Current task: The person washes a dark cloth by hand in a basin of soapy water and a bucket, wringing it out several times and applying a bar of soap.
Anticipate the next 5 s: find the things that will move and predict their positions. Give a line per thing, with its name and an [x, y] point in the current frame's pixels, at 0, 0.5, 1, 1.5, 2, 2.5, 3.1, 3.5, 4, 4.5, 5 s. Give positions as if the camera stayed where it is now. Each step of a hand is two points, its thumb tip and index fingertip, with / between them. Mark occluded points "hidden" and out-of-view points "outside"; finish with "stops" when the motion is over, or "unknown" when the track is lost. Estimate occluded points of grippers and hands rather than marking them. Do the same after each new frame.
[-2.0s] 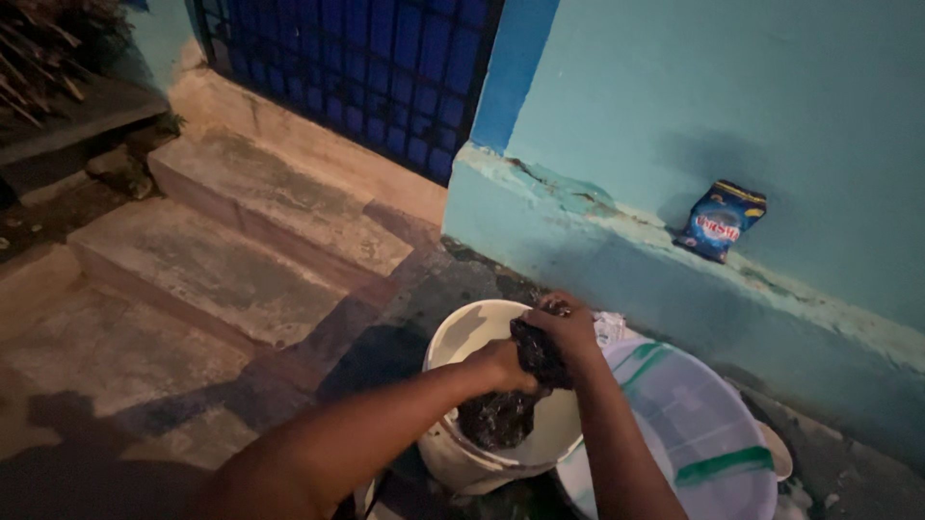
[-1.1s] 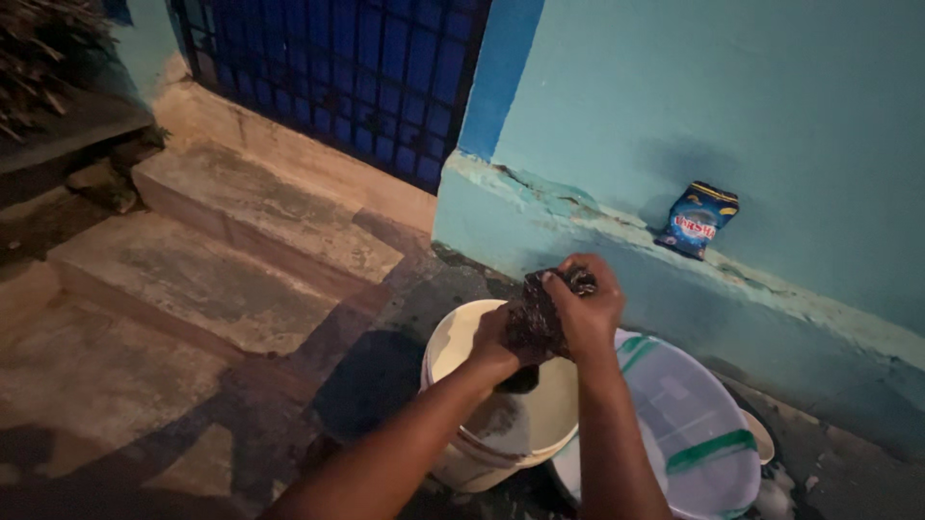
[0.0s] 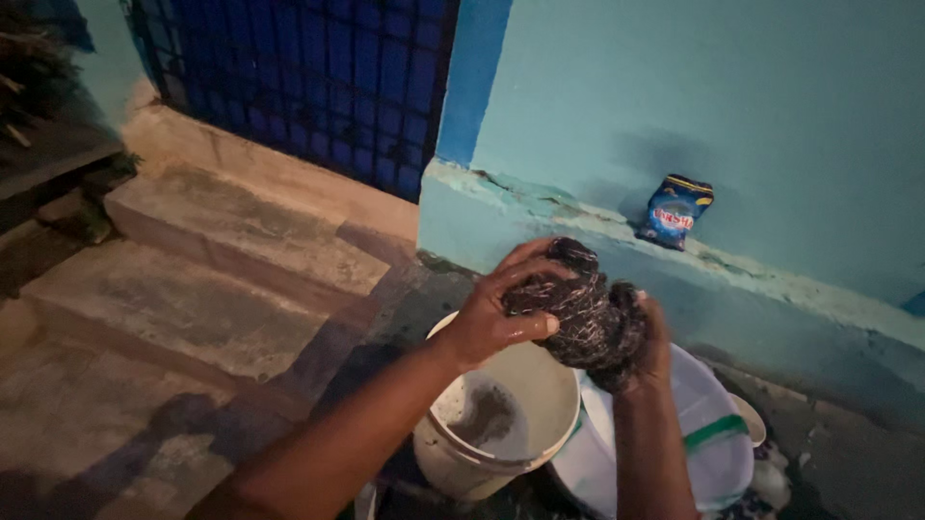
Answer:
dark patterned cloth: [581, 313] [571, 348] [540, 331] [538, 330] [538, 328] [530, 326] [528, 329] [526, 334] [565, 306] [545, 333] [603, 327]
left hand: [554, 328]/[568, 279] [572, 390]/[605, 364] [563, 442]/[582, 437] [559, 428]/[565, 424] [560, 421]/[561, 417] [554, 418]/[553, 416] [553, 419]/[550, 418] [550, 427]/[553, 423] [562, 453]/[604, 421] [486, 324]/[537, 328] [508, 315]/[502, 270]
right hand: [641, 291]/[614, 283] [560, 303]/[542, 288] [519, 290]/[515, 291] [515, 292]/[516, 288] [517, 283]/[519, 281] [511, 282]/[512, 282] [508, 286]/[509, 283] [508, 293]/[509, 287] [564, 263]/[563, 260] [572, 293]/[585, 282] [692, 346]/[694, 302]

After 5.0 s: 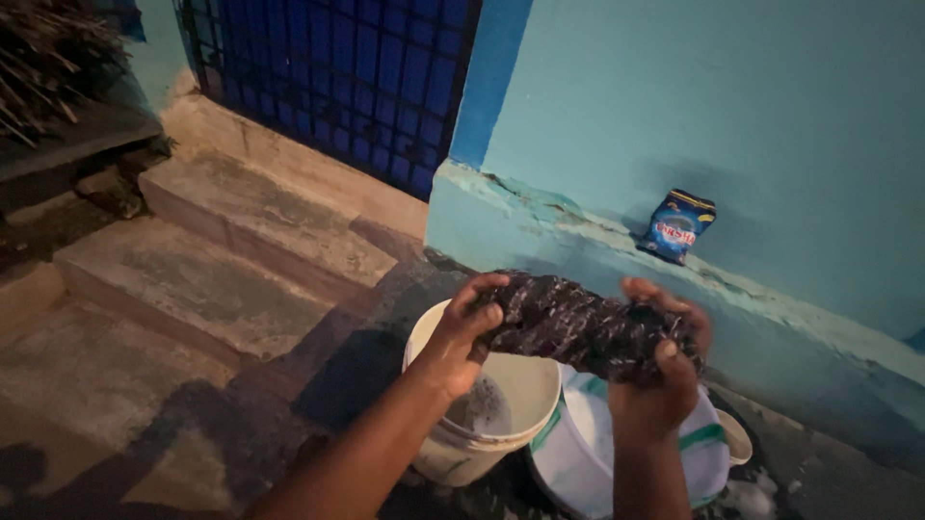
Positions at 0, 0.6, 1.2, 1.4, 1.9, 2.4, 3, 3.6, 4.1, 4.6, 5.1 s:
dark patterned cloth: [585, 326] [554, 333] [511, 350] [508, 348] [512, 345] [504, 351] [550, 333] [575, 354] [666, 452] [652, 494] [573, 465]
left hand: [497, 309]/[499, 270] [549, 375]/[566, 338] [537, 460]/[552, 453] [534, 447]/[536, 443] [529, 433]/[538, 431] [529, 436]/[542, 436] [537, 410]/[553, 399] [517, 340]/[509, 313] [681, 504]/[656, 390] [660, 492]/[640, 422] [562, 433]/[545, 383]
right hand: [663, 348]/[670, 308] [605, 326]/[584, 314] [503, 328]/[494, 317] [499, 329]/[492, 319] [500, 322]/[493, 312] [491, 329]/[488, 321] [550, 302]/[544, 300] [637, 325]/[642, 309] [714, 410]/[747, 393] [701, 459]/[725, 415] outside/[639, 465]

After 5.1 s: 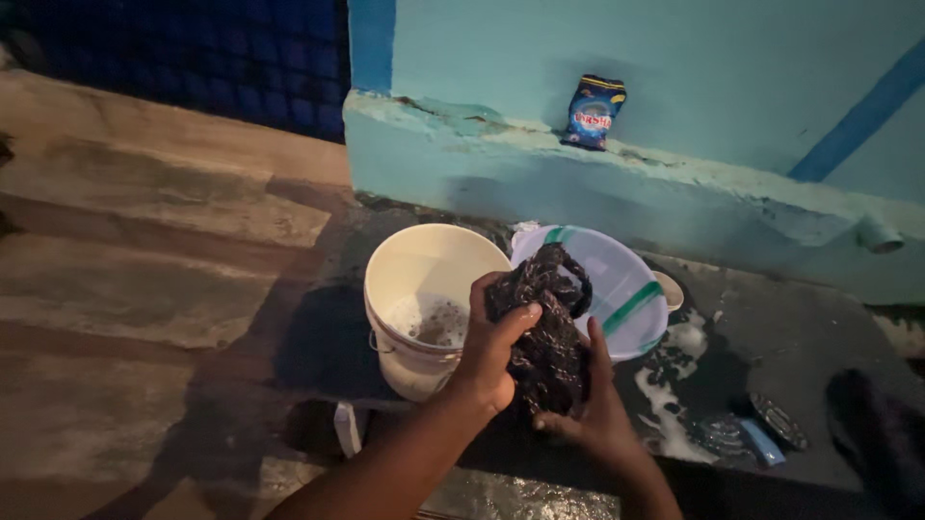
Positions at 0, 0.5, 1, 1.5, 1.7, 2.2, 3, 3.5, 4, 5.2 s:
dark patterned cloth: [546, 335] [540, 389] [685, 479] outside outside [894, 487] [879, 436] [861, 429] [869, 406] [848, 411]
dark oval scrub brush: [778, 422] [778, 422] [778, 422] [778, 422] [778, 422] hidden hidden hidden hidden [708, 419]
left hand: [532, 311]/[508, 276] [536, 340]/[519, 312] [657, 409]/[627, 375] [813, 495]/[766, 449] [821, 485]/[759, 444] [841, 428]/[803, 420] [829, 398]/[781, 401] [822, 393]/[766, 396] [829, 380]/[775, 366] [719, 407]/[699, 402]
right hand: [535, 422]/[597, 321] [549, 442]/[580, 361] [674, 516]/[707, 439] outside outside/[873, 519] outside/[904, 469] [866, 468]/[887, 419] [850, 445]/[865, 402] [844, 417]/[864, 382] [734, 438]/[727, 408]

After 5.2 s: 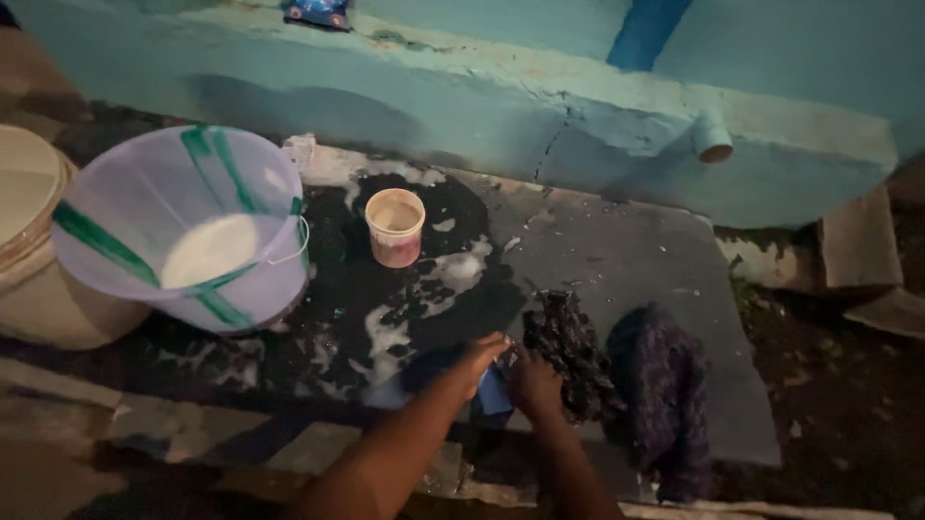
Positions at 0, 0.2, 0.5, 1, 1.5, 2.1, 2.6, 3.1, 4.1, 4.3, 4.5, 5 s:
dark oval scrub brush: [510, 355] [509, 351] [514, 330] [522, 241] [522, 120] [522, 55] [487, 30] [504, 33] stops
left hand: [508, 343]/[504, 337] [508, 338]/[503, 333] [508, 319]/[500, 314] [514, 220]/[512, 215] [508, 110]/[513, 107] [471, 100]/[473, 67] [475, 86]/[470, 76] [476, 83]/[469, 67] [484, 370]/[500, 333] [480, 373]/[493, 341] [477, 376]/[486, 346] [471, 388]/[474, 361]
right hand: [515, 378]/[518, 344] [507, 366]/[516, 344] [518, 351]/[522, 317] [521, 272]/[534, 225] [523, 155]/[536, 113] [530, 104]/[543, 54] [503, 71]/[498, 41] [530, 192]/[532, 179] [498, 348]/[502, 342] [488, 373]/[498, 349] [491, 381]/[492, 353] [497, 376]/[501, 357]

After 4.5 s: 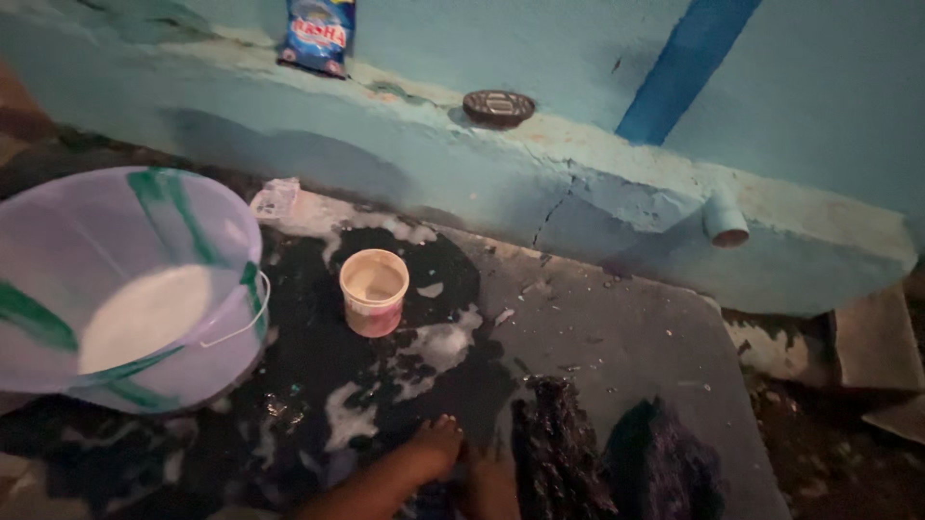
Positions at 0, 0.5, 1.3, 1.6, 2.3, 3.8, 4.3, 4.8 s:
blue soap bar: [458, 494] [454, 483] [458, 458] [460, 437] [532, 181] [508, 102] stops
left hand: [446, 465]/[459, 429] [438, 480]/[444, 446] [450, 468]/[461, 454] [461, 409]/[457, 402] [481, 196]/[475, 175] [448, 138]/[445, 141] [434, 153]/[433, 146] [443, 310]/[440, 284]
right hand: [461, 476]/[464, 442] [468, 467]/[475, 444] [447, 465]/[464, 451] [462, 418]/[466, 419] [556, 172]/[548, 179] [545, 212]/[545, 203] [474, 374]/[473, 366] [438, 404]/[433, 392]

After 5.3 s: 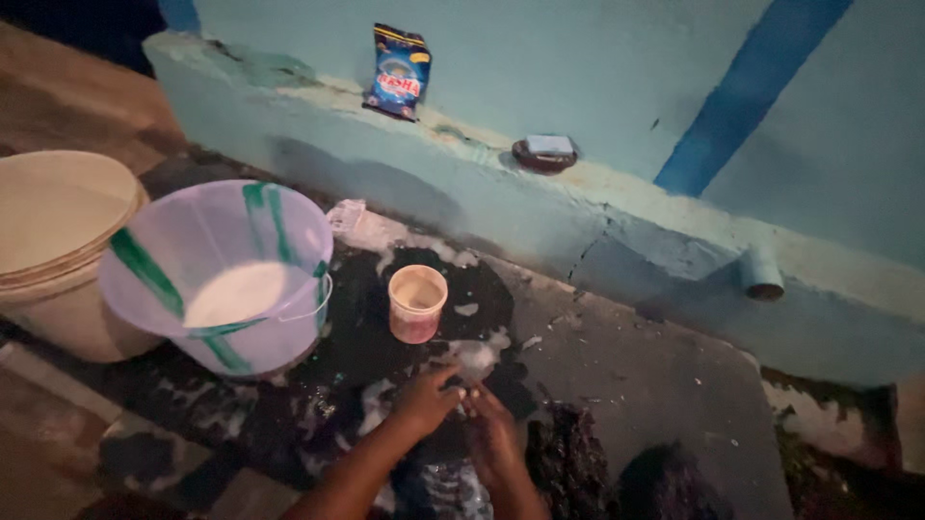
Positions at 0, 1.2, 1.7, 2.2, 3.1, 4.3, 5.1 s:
lavender bucket with green stripes: [221, 277] [264, 280] [269, 298] [291, 317] stops
left hand: [461, 397]/[457, 371] [326, 337]/[321, 322] [304, 389]/[304, 391] [342, 273]/[351, 276] [326, 242]/[350, 241] [351, 268]/[357, 272] [347, 253]/[350, 258]
right hand: [476, 397]/[464, 384] [376, 268]/[364, 265] [350, 261]/[333, 265] [351, 292]/[348, 296] [337, 218]/[342, 222] [333, 218]/[329, 225] [332, 229]/[344, 231]

